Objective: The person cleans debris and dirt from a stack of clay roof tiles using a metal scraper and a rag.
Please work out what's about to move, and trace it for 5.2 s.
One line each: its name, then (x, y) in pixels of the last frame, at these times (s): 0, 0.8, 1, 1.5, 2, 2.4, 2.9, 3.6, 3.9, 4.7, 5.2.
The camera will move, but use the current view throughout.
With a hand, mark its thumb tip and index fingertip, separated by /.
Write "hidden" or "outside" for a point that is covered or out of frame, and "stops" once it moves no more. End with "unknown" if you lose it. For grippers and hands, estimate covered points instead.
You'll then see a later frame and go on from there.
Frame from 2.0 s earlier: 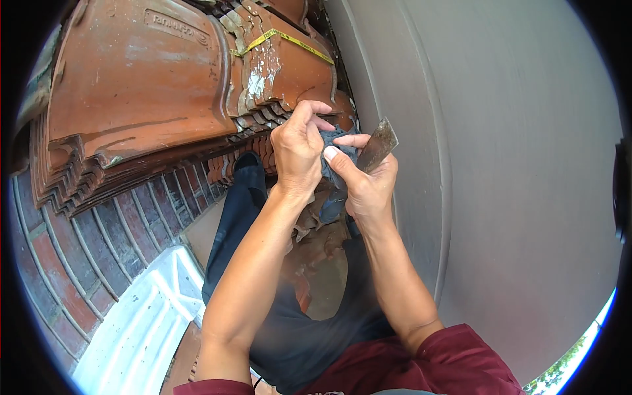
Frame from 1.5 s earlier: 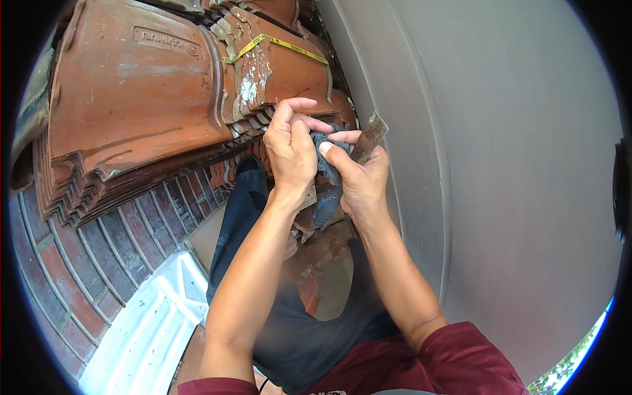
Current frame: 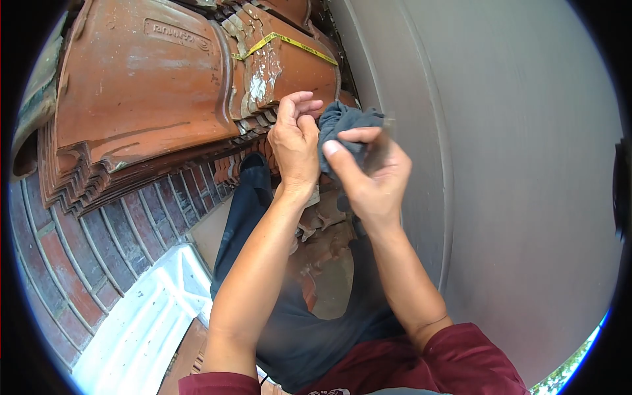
metal scraper with blue-gray handle: (371, 158) (388, 171) (391, 177) (379, 182) (363, 178) (319, 159) (298, 136) (287, 137) (305, 127) (324, 141) (344, 145)
dark gray rag: (345, 131) (361, 155) (364, 154) (365, 155) (292, 123) (267, 104) (273, 109) (267, 109) (275, 118) (281, 113) (299, 115)
left hand: (301, 114)/(308, 94) (300, 104)/(303, 90) (298, 104)/(299, 92) (356, 135)/(354, 113) (288, 112)/(280, 103) (256, 103)/(247, 81) (263, 108)/(254, 86) (264, 107)/(255, 87) (264, 96)/(252, 82) (254, 84)/(263, 79) (274, 83)/(276, 84)
right hand: (333, 145)/(342, 138) (373, 144)/(377, 145) (380, 146)/(383, 148) (385, 142)/(375, 144) (360, 135)/(356, 146) (307, 130)/(308, 137) (285, 105)/(286, 115) (274, 102)/(273, 116) (298, 92)/(296, 101) (297, 133)/(305, 123) (316, 136)/(320, 135)

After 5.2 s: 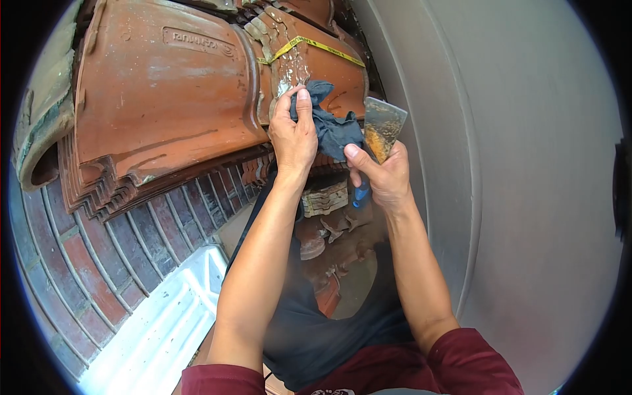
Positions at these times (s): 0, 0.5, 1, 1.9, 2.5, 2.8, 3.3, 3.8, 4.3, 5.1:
metal scraper with blue-gray handle: (375, 156) (364, 149) (360, 161) (369, 159) (338, 163) (341, 161) (343, 155) (339, 154) (337, 157) (349, 152)
dark gray rag: (330, 123) (333, 117) (332, 125) (333, 126) (305, 137) (308, 137) (309, 131) (304, 127) (303, 126) (311, 117)
left hand: (303, 91)/(305, 90) (316, 100)/(315, 94) (317, 111)/(315, 102) (312, 115)/(305, 102) (289, 129)/(286, 122) (291, 127)/(286, 120) (291, 125)/(290, 116) (287, 121)/(287, 111) (287, 119)/(286, 109) (294, 112)/(290, 100)
right hand: (347, 147)/(352, 145) (328, 147)/(333, 141) (325, 157)/(330, 152) (328, 162)/(342, 157) (306, 171)/(310, 167) (308, 170)/(312, 166) (310, 166)/(314, 163) (304, 163)/(311, 162) (301, 165)/(305, 164) (309, 158)/(316, 156)

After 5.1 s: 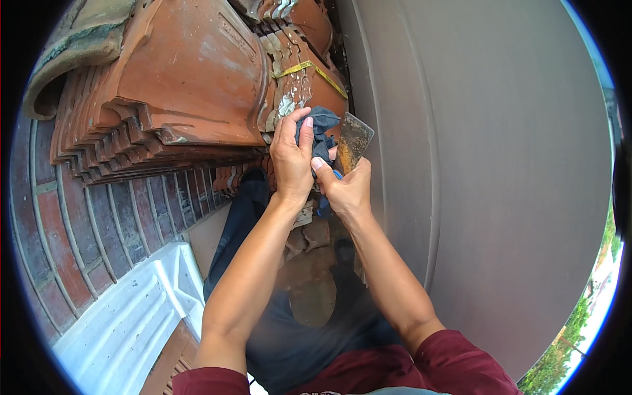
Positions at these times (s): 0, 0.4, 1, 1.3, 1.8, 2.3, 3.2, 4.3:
metal scraper with blue-gray handle: (347, 161) (346, 161) (349, 161) (354, 163) (360, 157) (354, 165) (348, 164) (359, 164)
right hand: (313, 161)/(318, 160) (315, 161)/(318, 160) (314, 157)/(323, 159) (325, 151)/(330, 155) (325, 152)/(330, 152) (323, 162)/(326, 163) (320, 161)/(321, 162) (325, 155)/(333, 154)

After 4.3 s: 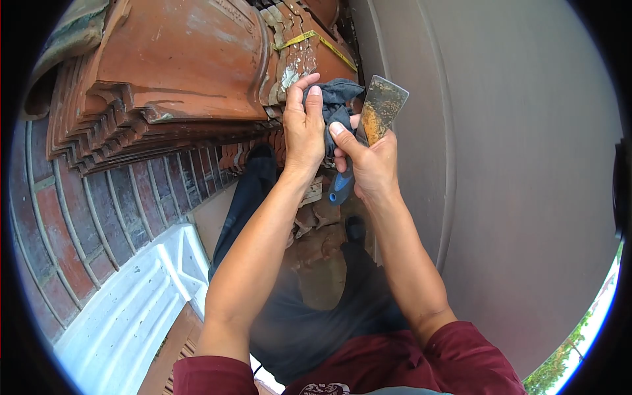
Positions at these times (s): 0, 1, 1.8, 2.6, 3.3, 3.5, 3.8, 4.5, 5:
metal scraper with blue-gray handle: (367, 136) (367, 146) (372, 147) (355, 135) (359, 136) (370, 136) (359, 141) (351, 141) (353, 143)
left hand: (315, 87)/(318, 78) (327, 97)/(327, 87) (321, 95)/(327, 87) (310, 95)/(315, 88) (312, 94)/(316, 86) (309, 91)/(313, 84) (317, 98)/(319, 88) (307, 100)/(308, 89) (306, 97)/(309, 88)
right hand: (330, 127)/(339, 125) (333, 139)/(344, 137) (342, 132)/(349, 134) (328, 128)/(333, 126) (328, 126)/(334, 127) (335, 124)/(342, 124) (331, 139)/(340, 133) (322, 133)/(329, 136) (324, 132)/(328, 135)

